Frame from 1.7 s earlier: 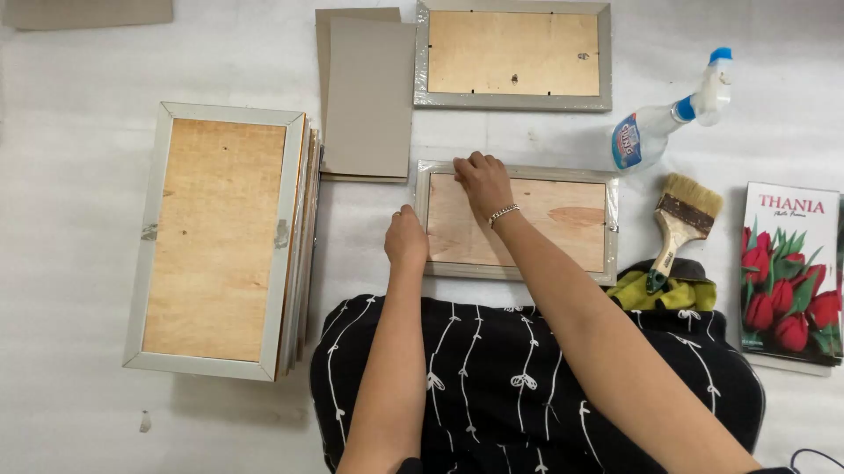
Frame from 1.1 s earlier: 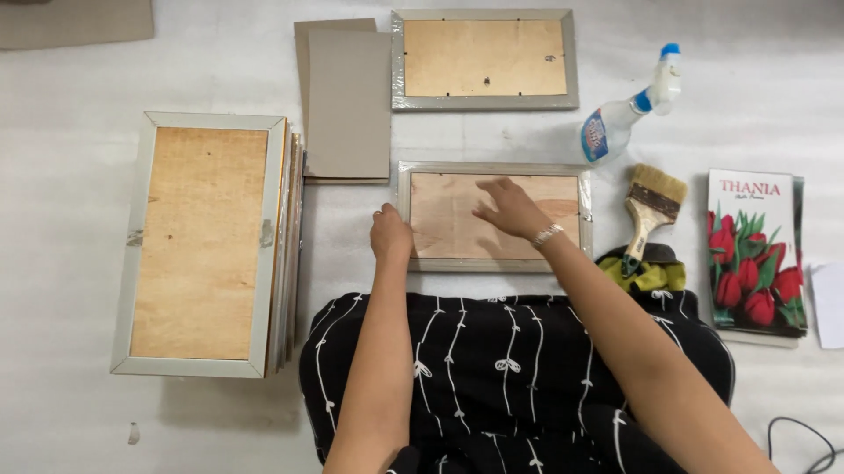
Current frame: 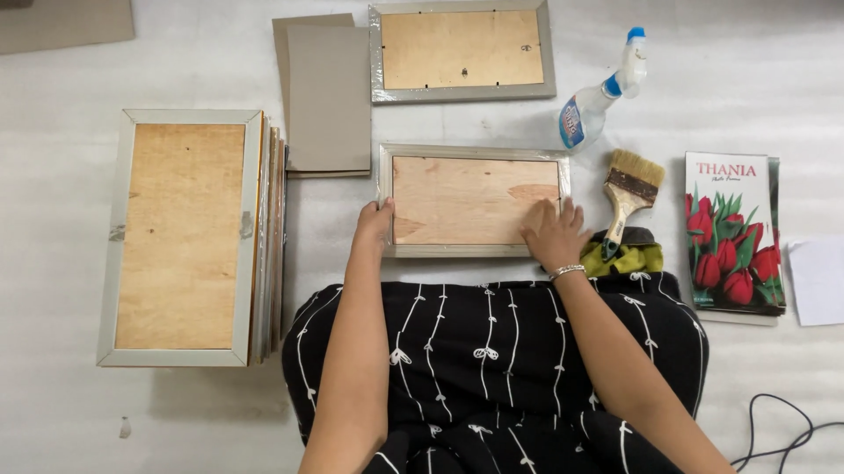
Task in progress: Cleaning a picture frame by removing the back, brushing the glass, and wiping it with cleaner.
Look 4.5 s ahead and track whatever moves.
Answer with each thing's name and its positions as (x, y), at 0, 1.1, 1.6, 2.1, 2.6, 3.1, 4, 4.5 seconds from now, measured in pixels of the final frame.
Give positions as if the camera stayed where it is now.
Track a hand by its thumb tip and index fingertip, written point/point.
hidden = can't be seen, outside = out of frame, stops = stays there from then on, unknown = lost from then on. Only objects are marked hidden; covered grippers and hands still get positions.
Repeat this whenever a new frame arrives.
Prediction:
plywood backing board: (476, 201) (477, 201) (479, 208) (471, 133) (472, 107) (460, 99) stops
clear plastic wrap: hidden hidden hidden (475, 208) (475, 208) (475, 208) (576, 187) (569, 181)
left hand: (391, 199)/(387, 205) (402, 201)/(396, 210) (391, 209)/(376, 210) (395, 214)/(380, 208) (397, 215)/(382, 210) (391, 215)/(377, 207) stops
right hand: (525, 232)/(547, 203) (401, 234)/(393, 224) (466, 240)/(458, 222) (468, 136)/(453, 129) (452, 93)/(443, 87) (455, 117)/(454, 76) (577, 226)/(593, 200) (538, 211)/(577, 196)

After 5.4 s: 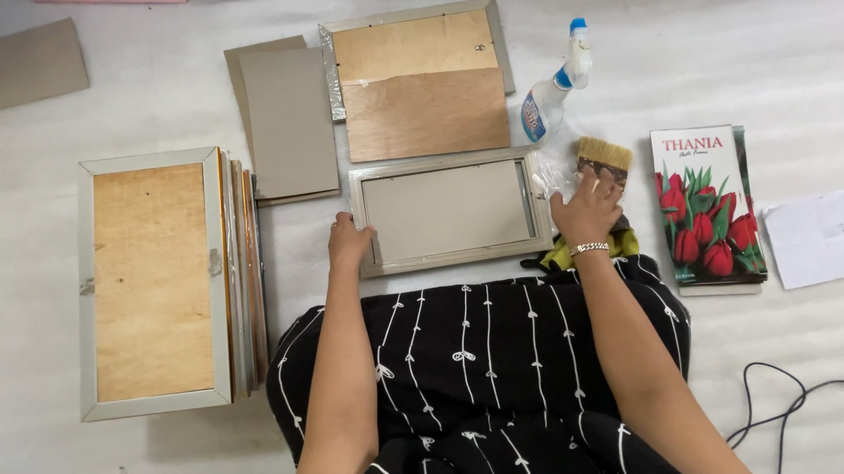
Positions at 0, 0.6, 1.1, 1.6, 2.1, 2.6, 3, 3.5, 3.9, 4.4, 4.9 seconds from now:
grey cardboard insert: (446, 212) (440, 212) (455, 200) (465, 164) (330, 122) (292, 123) stops
clear plastic wrap: (558, 174) (539, 174) stops
wide paintbrush: (601, 175) (601, 175) (601, 175) (601, 175) (601, 175) (601, 175) (601, 175) (597, 177) (627, 150) (498, 201) (558, 168)
left hand: (370, 228)/(350, 221) (377, 233)/(349, 221) (368, 224)/(346, 216) (346, 198)/(349, 207) (288, 202)/(309, 196) (284, 204)/(307, 200) (334, 201)/(333, 199) (358, 224)/(339, 215) (363, 228)/(344, 213) stops
right hand: (560, 198)/(590, 172) (517, 215)/(525, 207) (533, 195)/(533, 195) (544, 192)/(545, 179) (358, 188)/(367, 181) (309, 179)/(314, 181) (483, 199)/(481, 195) (567, 223)/(606, 213) (642, 176)/(667, 164) (510, 197)/(515, 181) (554, 163)/(562, 153)

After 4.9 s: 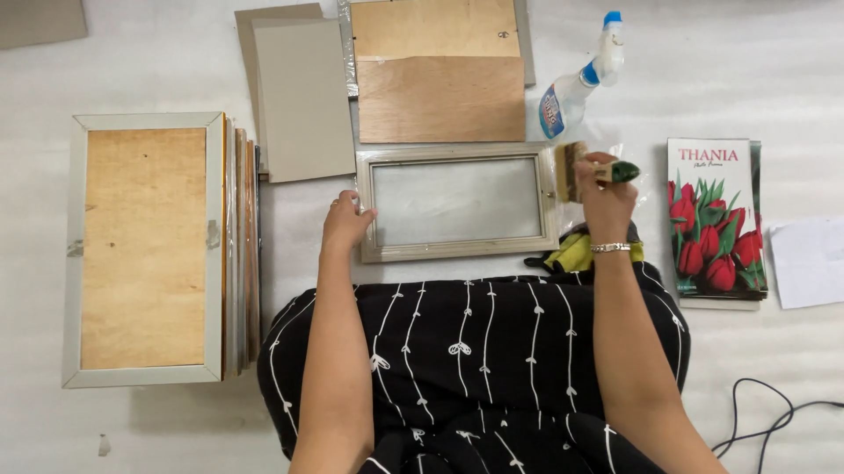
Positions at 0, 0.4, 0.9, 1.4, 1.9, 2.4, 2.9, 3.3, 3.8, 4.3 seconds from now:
wide paintbrush: (584, 172) (555, 193) (544, 212) (547, 209) (542, 201) (437, 237) (398, 238) (394, 140) (366, 152) (479, 173)
left hand: (375, 213)/(354, 200) (378, 213)/(356, 199) (377, 221)/(357, 202) (370, 238)/(354, 200) (367, 237)/(356, 204) (365, 188)/(340, 179) (322, 172)/(312, 170) stops
right hand: (576, 167)/(585, 157) (545, 185)/(560, 192) (526, 192)/(551, 197) (535, 191)/(558, 195) (535, 200)/(556, 202) (428, 237)/(444, 231) (400, 220)/(407, 216) (390, 132)/(408, 136) (380, 162)/(381, 155) (490, 184)/(485, 172)

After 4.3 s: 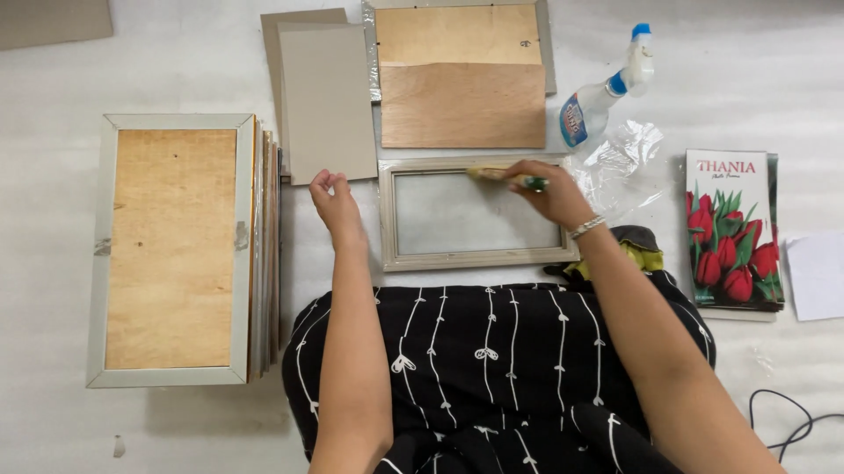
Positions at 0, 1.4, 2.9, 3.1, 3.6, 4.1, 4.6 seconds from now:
wide paintbrush: (501, 176) (460, 202) (486, 219) (431, 238) (557, 208) (564, 155) (510, 187)
left hand: (343, 178)/(328, 172) (343, 179)/(333, 173) (348, 178)/(339, 173) (347, 180)/(337, 174) (349, 179)/(340, 174) stops
right hand: (509, 188)/(504, 175) (458, 205)/(466, 200) (473, 218)/(490, 215) (436, 241)/(438, 224) (561, 215)/(564, 206) (553, 162)/(570, 160) (518, 182)/(516, 165)

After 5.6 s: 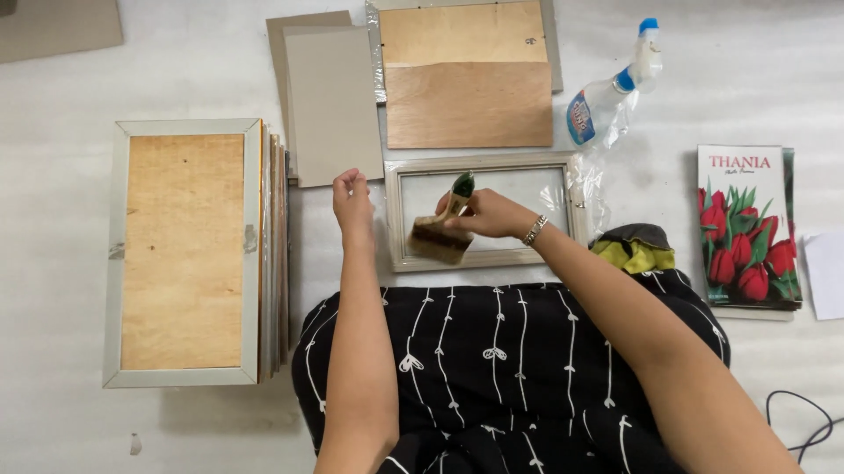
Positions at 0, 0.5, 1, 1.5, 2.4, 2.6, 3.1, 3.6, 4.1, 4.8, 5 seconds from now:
wide paintbrush: (442, 230) (429, 230) (432, 191) (441, 137) (429, 232) (425, 211) (429, 233) (420, 154) (495, 180) (424, 201) (499, 183)
right hand: (449, 226)/(440, 210) (437, 223)/(428, 207) (433, 191)/(432, 171) (437, 154)/(437, 136) (425, 216)/(436, 217) (423, 197)/(437, 200) (420, 218)/(436, 218) (416, 163)/(421, 144) (524, 199)/(500, 182) (428, 193)/(437, 189) (504, 178)/(515, 179)

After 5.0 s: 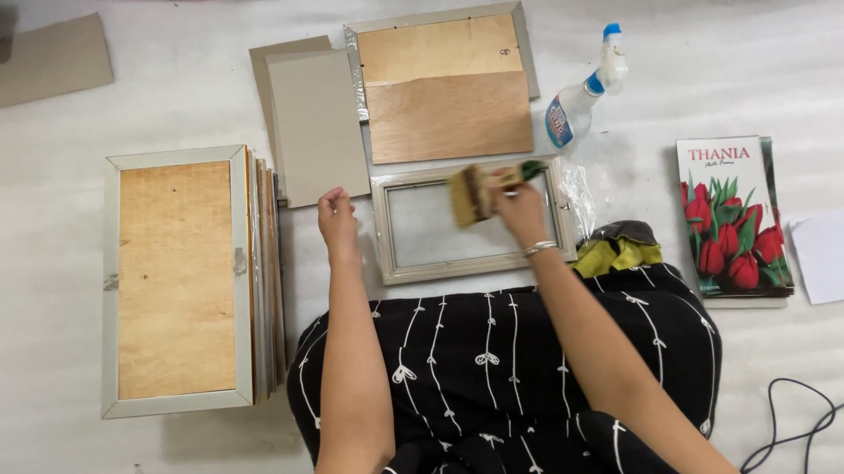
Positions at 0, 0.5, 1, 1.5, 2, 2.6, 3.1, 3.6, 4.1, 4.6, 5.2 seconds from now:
wide paintbrush: (484, 190) (424, 222) (564, 200) (430, 233) (517, 220) (560, 213) (547, 187) (491, 223) (449, 241) (455, 173) (420, 194)
right hand: (488, 184)/(500, 184) (434, 218)/(437, 203) (569, 196)/(582, 200) (437, 233)/(438, 218) (512, 220)/(526, 209) (566, 217)/(572, 203) (553, 184)/(550, 169) (496, 213)/(490, 201) (456, 229)/(449, 216) (454, 179)/(452, 160) (417, 194)/(417, 179)

